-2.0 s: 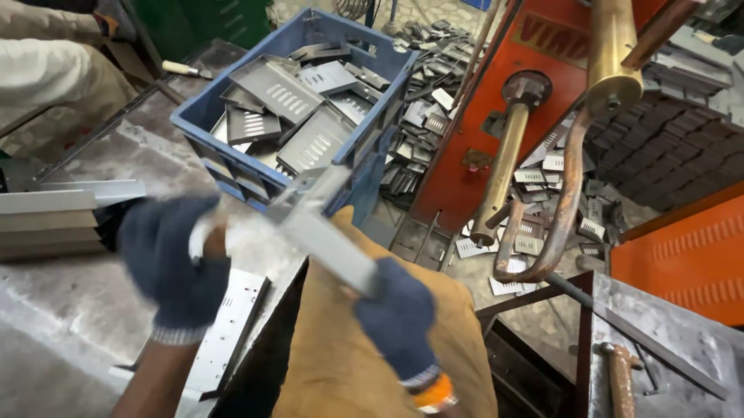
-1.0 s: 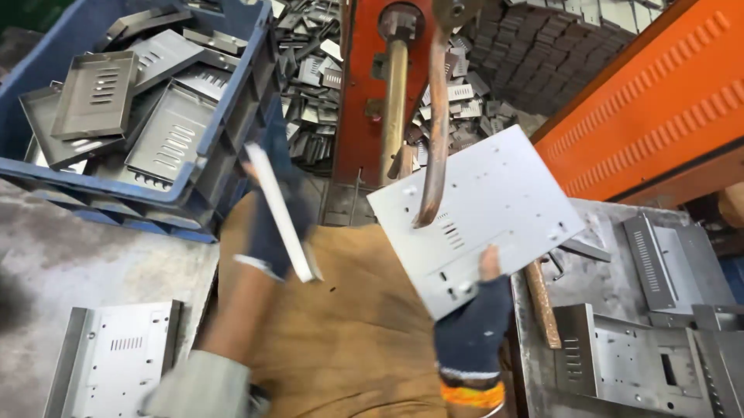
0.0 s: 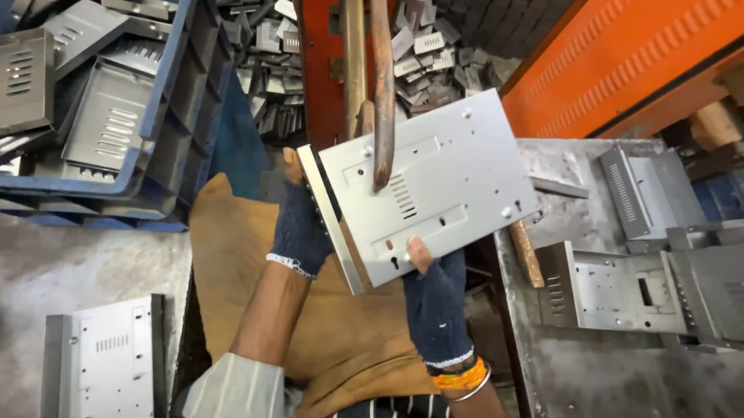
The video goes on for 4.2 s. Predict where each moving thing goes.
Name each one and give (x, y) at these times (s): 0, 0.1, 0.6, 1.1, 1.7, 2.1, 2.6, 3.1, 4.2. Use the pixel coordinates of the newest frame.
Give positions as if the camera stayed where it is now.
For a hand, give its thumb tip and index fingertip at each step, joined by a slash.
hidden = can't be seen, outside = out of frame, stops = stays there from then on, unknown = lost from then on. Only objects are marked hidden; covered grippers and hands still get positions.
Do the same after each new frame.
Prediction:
perforated sheet-metal chassis: (428, 186) (426, 193) (432, 192) (422, 156) (427, 111) (424, 108) (426, 135) (440, 135) (412, 110)
small louvered metal panel: (331, 221) (329, 227) (350, 220) (342, 187) (344, 138) (340, 134) (373, 212) (411, 221) (429, 200)
left hand: (287, 160)/(336, 174) (292, 166)/(340, 182) (310, 149)/(368, 154) (375, 235)/(329, 163) (371, 179)/(325, 127) (371, 180)/(327, 123) (317, 173)/(323, 143) (348, 183)/(363, 178) (385, 208)/(365, 174)
right hand: (416, 243)/(429, 211) (414, 247)/(425, 214) (422, 249)/(428, 221) (416, 223)/(419, 198) (416, 165)/(424, 140) (415, 163)/(424, 137) (451, 184)/(445, 153) (462, 168)/(462, 151) (456, 124)/(444, 108)

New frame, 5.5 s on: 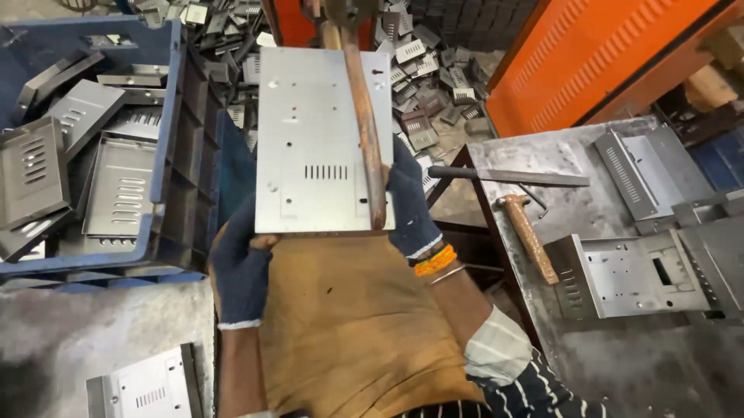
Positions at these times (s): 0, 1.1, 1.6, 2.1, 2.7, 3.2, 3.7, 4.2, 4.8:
perforated sheet-metal chassis: (325, 139) (399, 167) (395, 167) (394, 260) (295, 248) (271, 174) (283, 166) (387, 255) (634, 240)
small louvered metal panel: (325, 233) (316, 189) (307, 190) (334, 286) (390, 253) (358, 193) (368, 181) (458, 249) (704, 310)
left hand: (272, 234)/(265, 206) (356, 216)/(323, 152) (345, 203)/(323, 149) (247, 254)/(280, 220) (340, 194)/(317, 218) (332, 177)/(315, 177) (345, 174)/(325, 173) (367, 220)/(347, 233) (608, 320)/(601, 305)
right hand: (384, 161)/(376, 128) (374, 172)/(400, 189) (366, 168)/(390, 182) (399, 224)/(419, 251) (400, 236)/(401, 186) (375, 229)/(371, 162) (383, 182)/(373, 156) (402, 254)/(404, 186) outside/(703, 286)

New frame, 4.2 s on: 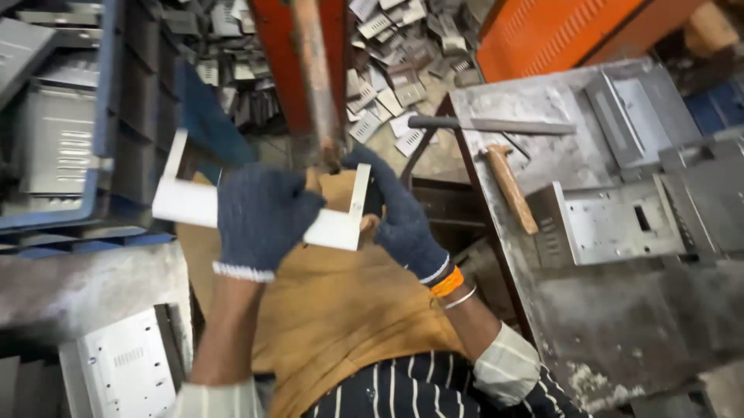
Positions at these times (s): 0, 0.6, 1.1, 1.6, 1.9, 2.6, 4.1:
perforated sheet-metal chassis: (258, 209) (617, 205) (596, 208) (570, 227) stops
small louvered metal panel: (359, 203) (672, 273) (540, 222) (513, 235) stops
perforated sheet-metal chassis: (128, 366) hidden hidden (95, 399) (42, 392) (113, 237) (324, 173)
small louvered metal panel: outside outside outside outside outside outside (290, 219)
left hand: (323, 187)/(304, 202) (569, 285)/(563, 270) (265, 247)/(272, 231) (161, 369)/(153, 376) (149, 381)/(129, 370) outside (269, 204)/(309, 193)
right hand: (359, 222)/(364, 151) (728, 238)/(672, 249) (557, 217)/(562, 221) (192, 344)/(186, 337) (145, 364)/(87, 363) (262, 252)/(288, 225) (359, 225)/(371, 187)

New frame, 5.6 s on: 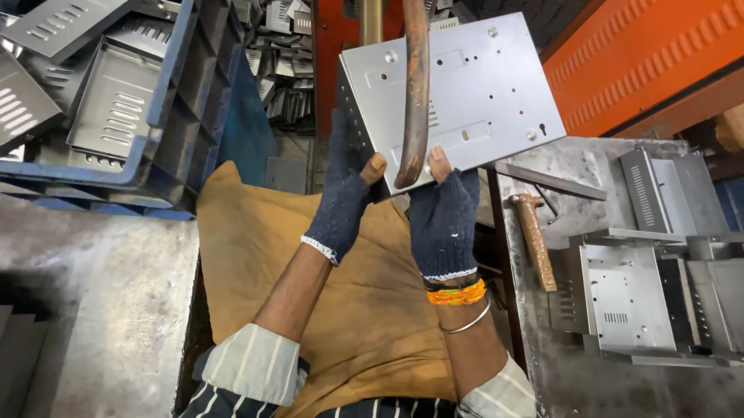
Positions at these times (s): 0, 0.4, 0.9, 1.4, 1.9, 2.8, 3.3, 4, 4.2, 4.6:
perforated sheet-metal chassis: (453, 102) (465, 101) (443, 139) (461, 119) (465, 126) (445, 92) (431, 93) (373, 107) (361, 107) (458, 109)
small louvered metal panel: (358, 128) (365, 124) (381, 218) (424, 211) (423, 222) (455, 192) (436, 194) (369, 210) (352, 207) (452, 203)
left hand: (385, 157)/(341, 110) (385, 161)/(346, 107) (332, 166)/(335, 125) (369, 172)/(384, 156) (367, 178)/(381, 167) (424, 194)/(389, 132) (389, 203)/(360, 141) (306, 213)/(295, 169) (293, 203)/(288, 167) (404, 203)/(386, 149)
right hand: (437, 157)/(440, 133) (439, 163)/(456, 131) (471, 188)/(464, 150) (492, 153)/(486, 134) (486, 180)/(487, 153) (493, 108)/(477, 96) (480, 116)/(463, 102) (423, 133)/(419, 105) (418, 131)/(409, 107) (504, 130)/(486, 116)

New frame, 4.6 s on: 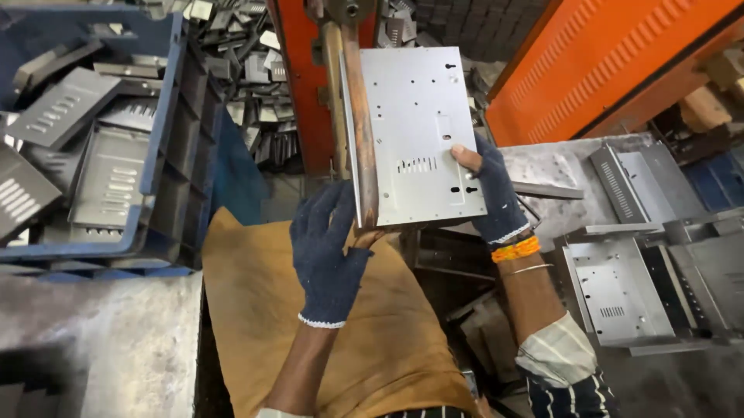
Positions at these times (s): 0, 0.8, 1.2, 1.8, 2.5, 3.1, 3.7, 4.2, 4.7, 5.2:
perforated sheet-metal chassis: (413, 137) (353, 195) (414, 191) (409, 186) (395, 256) (243, 210) (254, 185) (262, 189) (277, 171) (410, 325)
small louvered metal panel: (421, 225) (326, 239) (332, 210) (329, 215) (312, 269) (362, 226) (362, 203) (366, 203) (378, 194) (496, 305)
left hand: (378, 232)/(350, 186) (344, 227)/(298, 205) (361, 223)/(337, 163) (356, 231)/(338, 155) (233, 254)/(280, 224) (342, 184)/(306, 198) (341, 184)/(309, 193) (342, 188)/(319, 194) (345, 178)/(328, 176) (456, 301)/(437, 315)
right hand: (459, 149)/(444, 137) (421, 212)/(432, 180) (394, 173)/(410, 191) (390, 185)/(410, 201) (391, 220)/(409, 254) (368, 236)/(384, 168) (369, 229)/(380, 169) (364, 229)/(378, 174) (392, 191)/(390, 150) (490, 242)/(471, 272)

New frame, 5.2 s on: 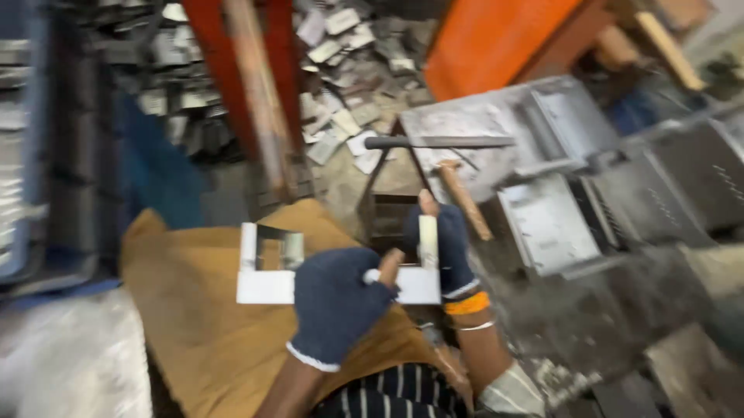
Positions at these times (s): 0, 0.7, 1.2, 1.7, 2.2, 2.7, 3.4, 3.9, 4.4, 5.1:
perforated sheet-metal chassis: (337, 279) (608, 205) (449, 221) stops
small louvered metal panel: (428, 250) (534, 216) (473, 223) stops
perforated sheet-metal chassis: hidden hidden hidden outside outside outside (193, 232) (201, 221) (456, 82) (358, 163)
small louvered metal panel: outside outside outside outside outside outside outside (30, 171) outside (277, 219)
left hand: (398, 255)/(383, 272) (409, 219)/(413, 212) (295, 251)/(300, 248) outside outside outside outside outside outside (276, 238)/(298, 225)
right hand: (434, 196)/(419, 229) (546, 207)/(565, 201) (318, 261)/(311, 250) outside/(123, 406) (133, 385)/(134, 373) (34, 416)/outside (255, 259)/(256, 228) (274, 271)/(297, 241) (463, 206)/(462, 172) (361, 207)/(368, 183)

